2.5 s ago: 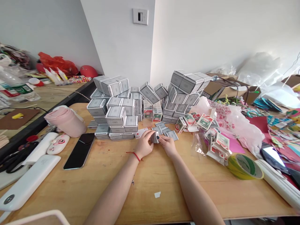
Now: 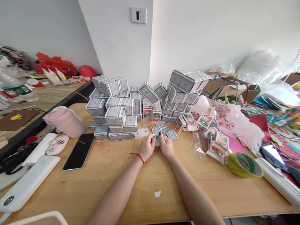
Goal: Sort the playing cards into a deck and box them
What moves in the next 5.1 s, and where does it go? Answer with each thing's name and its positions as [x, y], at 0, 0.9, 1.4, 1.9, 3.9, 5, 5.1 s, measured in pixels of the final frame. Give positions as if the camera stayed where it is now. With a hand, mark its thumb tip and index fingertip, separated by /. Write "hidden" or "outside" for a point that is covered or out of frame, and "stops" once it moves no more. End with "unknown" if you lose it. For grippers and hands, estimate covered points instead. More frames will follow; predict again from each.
small stack of playing cards: [157, 141] [143, 132] [145, 132] [146, 132] [148, 135] stops
gray-backed playing card: hidden [165, 130] [172, 132] [169, 132] hidden hidden hidden
left hand: [155, 138]/[154, 141] [145, 132]/[143, 128] [148, 136]/[146, 128] [149, 134]/[149, 134] [146, 136]/[149, 136] stops
right hand: [160, 134]/[161, 143] [168, 131]/[166, 136] [170, 133]/[174, 128] [167, 134]/[167, 131] [145, 121]/[142, 115] [146, 112]/[145, 113] [146, 111]/[145, 112]

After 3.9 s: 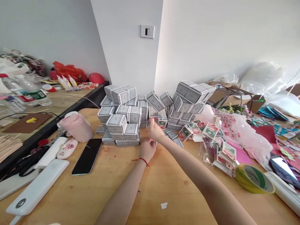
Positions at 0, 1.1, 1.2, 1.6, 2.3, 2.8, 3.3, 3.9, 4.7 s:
right hand: [151, 128]/[148, 122] [152, 119]/[151, 120] [152, 119]/[151, 119] [152, 117]/[151, 117] [154, 113]/[154, 113] [155, 115]/[154, 113] [155, 114]/[155, 115] [156, 115]/[157, 117] [164, 121]/[164, 125]

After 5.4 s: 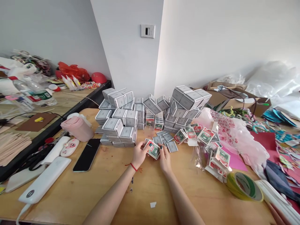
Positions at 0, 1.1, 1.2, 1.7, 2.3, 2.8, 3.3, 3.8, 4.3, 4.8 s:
left hand: [150, 145]/[150, 144] [149, 153]/[151, 143] [149, 154]/[152, 145] [150, 155]/[153, 147] [148, 153]/[153, 152] [147, 153]/[150, 151] [147, 152]/[151, 150] [147, 155]/[150, 149] stops
right hand: [160, 148]/[157, 147] [154, 157]/[158, 146] [155, 155]/[157, 147] [158, 151]/[156, 150] [154, 153]/[155, 149] stops

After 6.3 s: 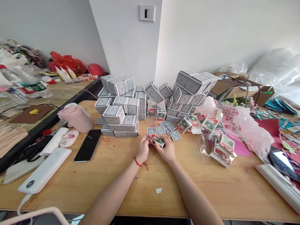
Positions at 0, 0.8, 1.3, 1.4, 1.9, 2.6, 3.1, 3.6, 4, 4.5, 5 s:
left hand: [150, 142]/[151, 139] [150, 142]/[151, 138] [152, 141]/[154, 137] [152, 142]/[153, 138] [152, 141]/[154, 138] [152, 138]/[153, 142] [154, 138]/[155, 145] stops
right hand: [156, 143]/[158, 138] [157, 143]/[158, 138] [158, 141]/[159, 138] [158, 141]/[159, 139] [158, 141]/[159, 138] [161, 140]/[162, 136] [161, 140]/[162, 135] [160, 141]/[162, 134] [160, 141]/[163, 134] [161, 140]/[161, 136] [163, 139]/[160, 145]

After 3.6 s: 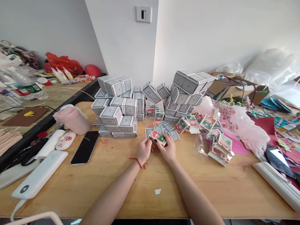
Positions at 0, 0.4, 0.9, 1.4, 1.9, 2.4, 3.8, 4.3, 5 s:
red and green card box: [158, 138] [158, 138] [159, 138] [157, 139] [163, 138] [165, 137] [160, 148] [160, 154] [161, 154]
left hand: [151, 140]/[153, 146] [152, 140]/[153, 146] [152, 139]/[154, 145] [153, 140]/[155, 145] [153, 140]/[155, 145] [145, 137]/[146, 143] [141, 134]/[141, 137] [146, 138]/[143, 145] [156, 145]/[153, 153]
right hand: [158, 141]/[161, 135] [158, 141]/[161, 134] [159, 141]/[160, 136] [162, 139]/[158, 146] [170, 135]/[161, 139] [170, 134]/[164, 135] [162, 149]/[164, 148] [161, 147]/[158, 147] [161, 145]/[159, 148]

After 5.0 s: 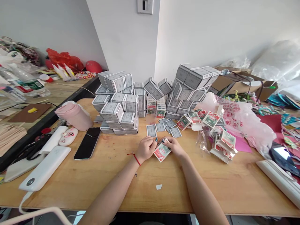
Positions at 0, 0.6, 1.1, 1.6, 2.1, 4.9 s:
red and green card box: [162, 151] [162, 150] [161, 148] [161, 146] [165, 144] [159, 139]
clear plastic wrapper: [157, 143] [157, 143] hidden hidden hidden [179, 124]
left hand: [157, 141]/[154, 150] [154, 138]/[151, 148] [150, 136]/[148, 146] [148, 135]/[146, 145] [142, 131]/[143, 141] [162, 146]/[156, 132]
right hand: [162, 142]/[160, 145] [162, 141]/[161, 145] [162, 138]/[162, 143] [162, 136]/[163, 142] [165, 135]/[162, 140] [181, 120]/[180, 119]

